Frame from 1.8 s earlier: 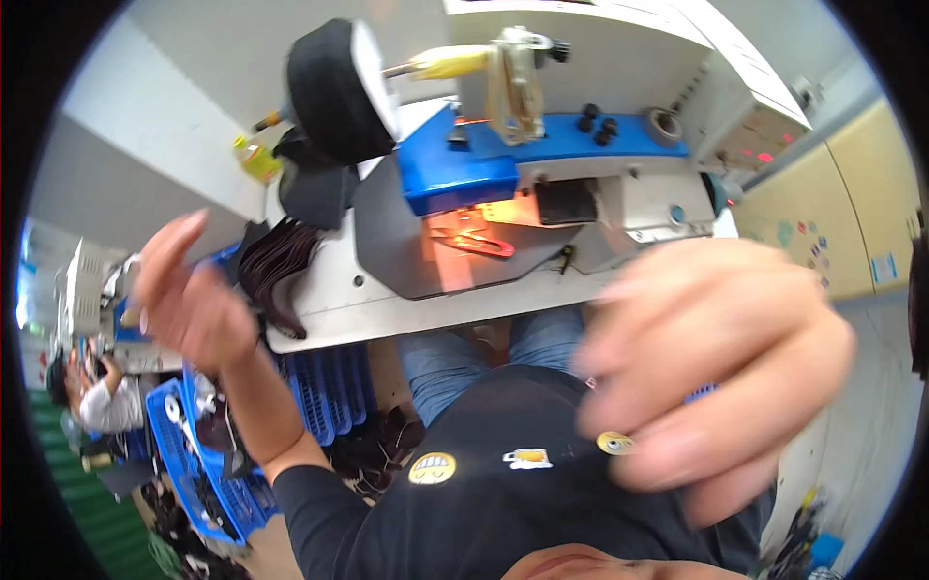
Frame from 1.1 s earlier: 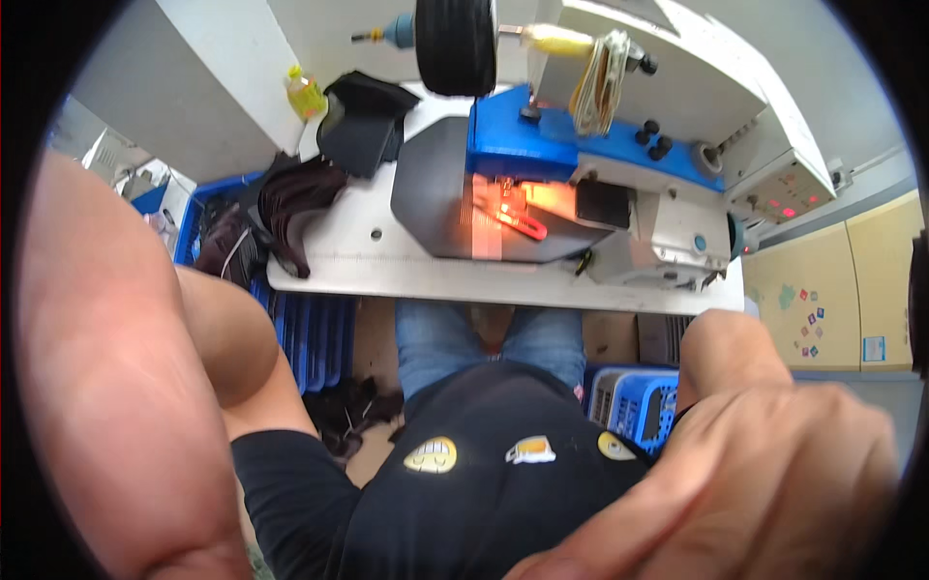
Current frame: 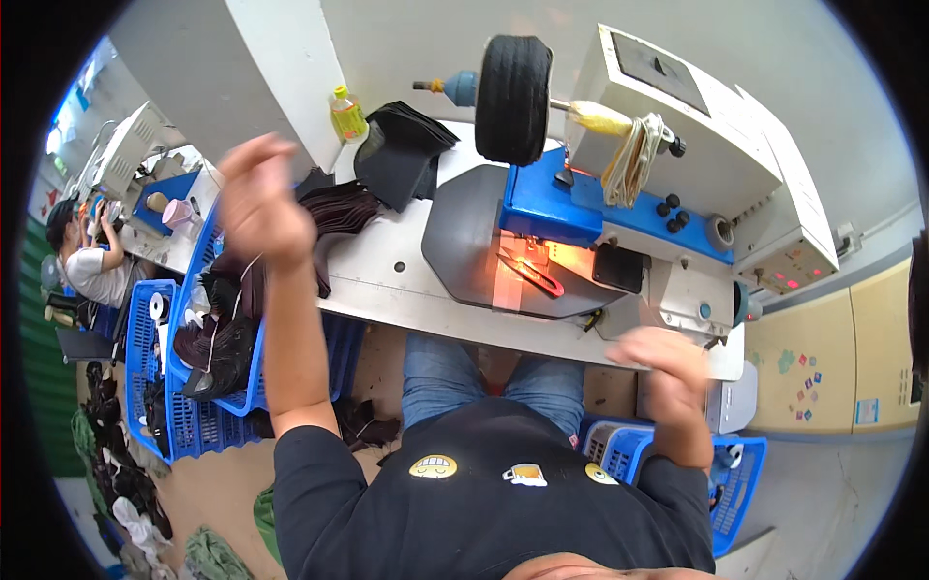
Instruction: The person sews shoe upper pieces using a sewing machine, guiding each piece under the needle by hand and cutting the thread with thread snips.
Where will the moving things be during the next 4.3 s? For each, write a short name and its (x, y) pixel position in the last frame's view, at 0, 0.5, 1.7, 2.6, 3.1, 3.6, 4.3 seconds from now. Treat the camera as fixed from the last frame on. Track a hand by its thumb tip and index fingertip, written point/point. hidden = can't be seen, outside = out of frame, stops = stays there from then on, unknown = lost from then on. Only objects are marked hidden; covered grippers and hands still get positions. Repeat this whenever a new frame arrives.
stack of black shoe upper pieces: (401, 152) (399, 144) (397, 153) (397, 153) (404, 155) (419, 194) (424, 191)
stack of maroon-edged shoe uppers: (337, 217) (337, 217) (318, 218) stops
left hand: (264, 179)/(262, 140) (398, 162)/(379, 138) (312, 247)/(282, 238) (391, 136)/(404, 91) (403, 135)/(406, 125) (430, 176)/(428, 170) (411, 243)/(414, 224)
right hand: (637, 380)/(629, 364) (539, 300)/(554, 311) (540, 301)/(555, 309) (544, 308)/(558, 314) (547, 303)/(560, 305) (537, 289)/(547, 278) (524, 281)/(536, 266)

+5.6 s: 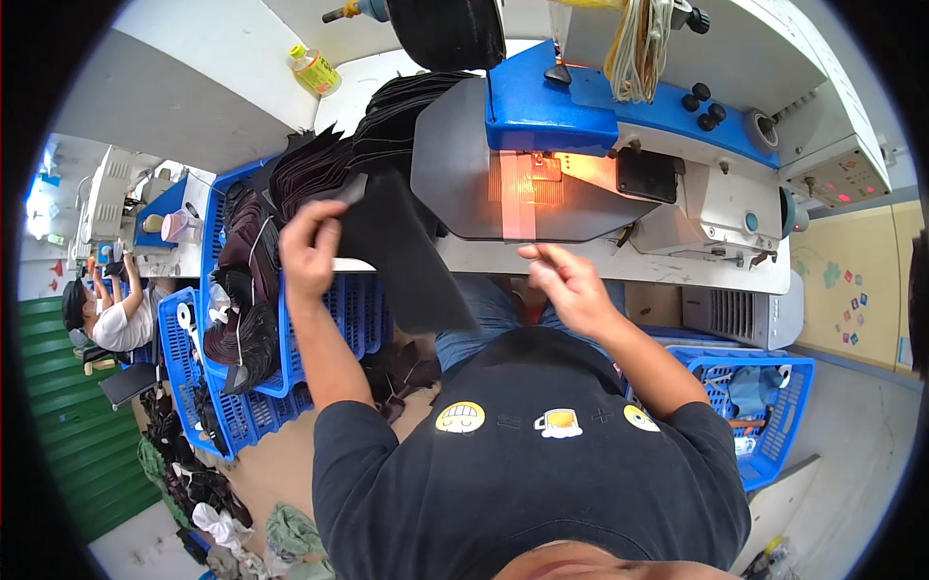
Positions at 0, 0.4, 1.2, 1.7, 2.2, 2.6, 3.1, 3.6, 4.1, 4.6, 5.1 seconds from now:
red-handled thread snips: (539, 261) (537, 271) (575, 244) (585, 243) (587, 233) (600, 221) (619, 265) (609, 249) (578, 239) (550, 217) (522, 194)
black shoe upper piece: (399, 246) (475, 260) (514, 251) (529, 264) (524, 265) (533, 257) (537, 251) (520, 234) (498, 198) (477, 161) (438, 124)
left hand: (329, 220)/(337, 206) (389, 213)/(378, 203) (433, 196)/(428, 184) (490, 204)/(465, 199) (489, 193)/(510, 173) (499, 179)/(515, 163) (529, 209)/(512, 165) (529, 206)/(515, 151) (511, 173)/(506, 111) (504, 105)/(498, 80) (483, 98)/(494, 65)
right hand: (526, 274)/(520, 254) (516, 282)/(517, 280) (549, 254)/(540, 253) (556, 258)/(542, 251) (553, 247)/(548, 216) (568, 238)/(561, 213) (600, 271)/(588, 247) (596, 253)/(586, 235) (574, 240)/(561, 222) (554, 226)/(544, 203) (534, 207)/(528, 172)

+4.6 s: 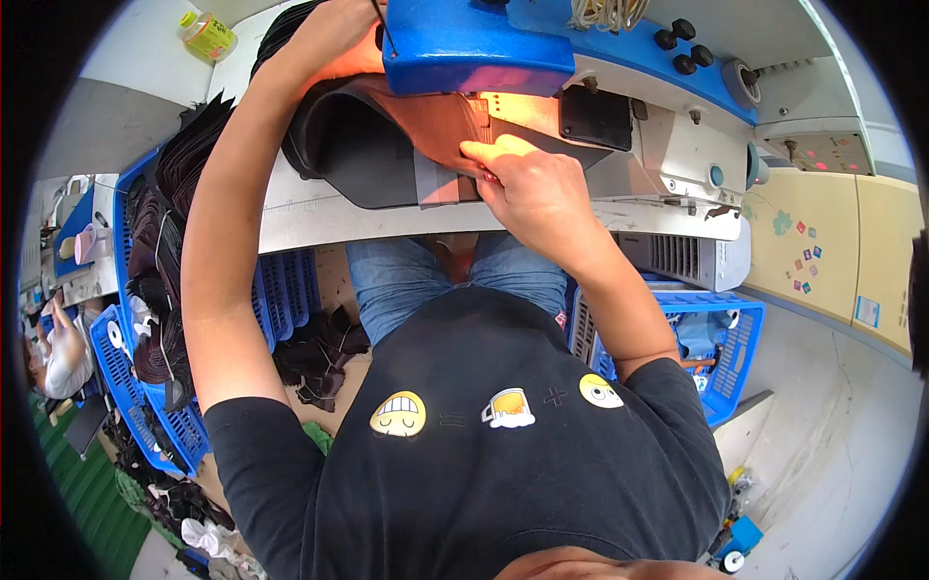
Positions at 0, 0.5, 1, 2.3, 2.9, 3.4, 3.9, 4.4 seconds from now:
red-handled thread snips: (476, 170) (441, 144) (458, 130) (445, 125) (417, 121) (468, 146) stops
black shoe upper piece: (385, 109) (337, 69) (324, 84) (292, 140) (281, 150) (236, 245) (132, 220) (183, 129)
left hand: (419, 39)/(412, 12) (394, 34)/outside (317, 14)/outside (196, 126)/(192, 74) (184, 147)/(174, 97) (176, 248)/(163, 203) (84, 225)/(74, 203) (159, 143)/(173, 140)
right hand: (482, 179)/(468, 152) (456, 157)/(447, 117) (457, 149)/(477, 124) (438, 137)/(455, 120) (420, 133)/(434, 121) (455, 157)/(474, 134) stops

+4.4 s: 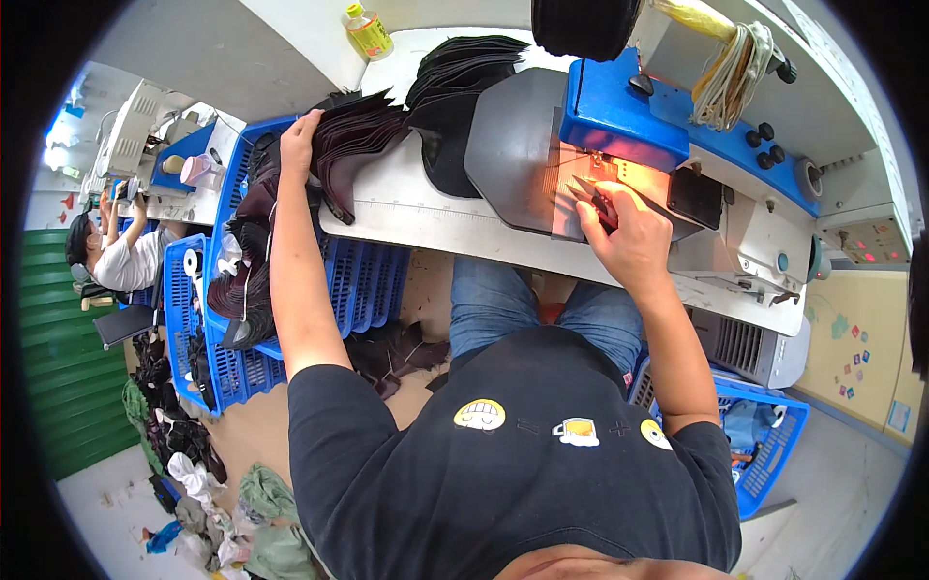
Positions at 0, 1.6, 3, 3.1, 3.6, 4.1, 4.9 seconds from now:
red-handled thread snips: (595, 202) hidden (589, 253) (596, 270) (633, 269) (649, 275) (646, 260)
black shoe upper piece: hidden (456, 137) (533, 252) (544, 236) (564, 249) (578, 249) (566, 231)
left hand: (310, 110)/(321, 114) (466, 119)/(464, 102) (490, 181)/(527, 153) (505, 189)/(544, 170) (538, 180)/(562, 162) (556, 187)/(565, 165) (576, 202)/(570, 148)
right hand: (583, 208)/(602, 190) (617, 32)/(636, 8) (594, 259)/(586, 243) (580, 272)/(576, 250) (611, 273)/(602, 254) (631, 278)/(622, 255) (631, 259)/(628, 239)

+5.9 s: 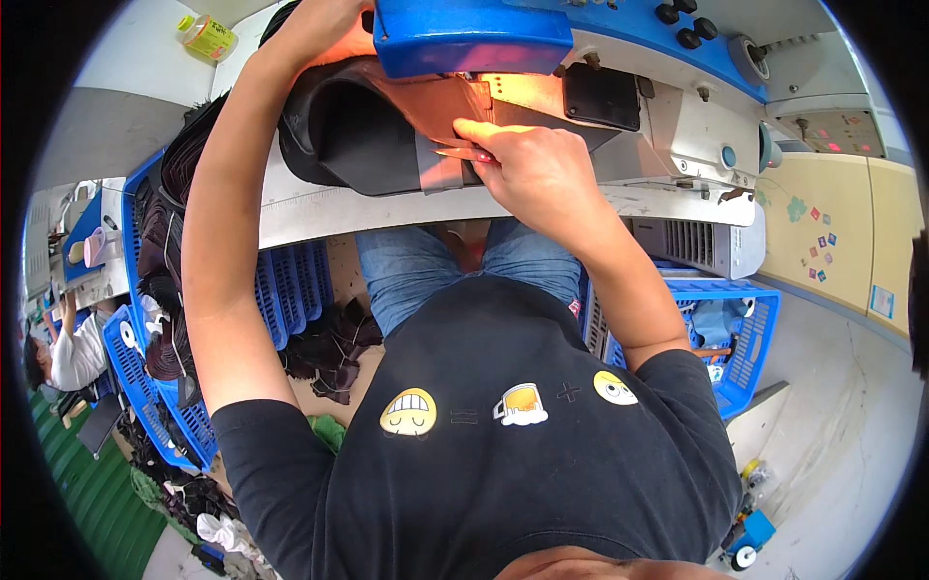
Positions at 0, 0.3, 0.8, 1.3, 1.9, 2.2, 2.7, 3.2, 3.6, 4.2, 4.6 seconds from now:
red-handled thread snips: (464, 151) (450, 137) (447, 128) (442, 97) (443, 95) (462, 104) (428, 109) (429, 127) (419, 117) (433, 130) (446, 134)
black shoe upper piece: (389, 94) (351, 62) (322, 66) (330, 96) (313, 111) (294, 118) (277, 130) (273, 139) (280, 148) (294, 152) (302, 153)
left hand: (414, 20)/outside (391, 19)/outside (334, 29)/(319, 7) (291, 42)/(281, 7) (268, 63)/(255, 32) (230, 82)/(220, 54) (200, 99)/(193, 69) (195, 122)/(185, 93) (197, 130)/(188, 100) (209, 129)/(200, 98) (219, 128)/(210, 98)
right hand: (481, 157)/(468, 134) (462, 146)/(453, 114) (446, 147)/(466, 116) (451, 119)/(469, 108) (446, 106)/(462, 95) (455, 108)/(473, 100) (432, 124)/(447, 108) (433, 132)/(451, 116) (423, 132)/(441, 118) (437, 145)/(460, 139) (448, 147)/(471, 141)

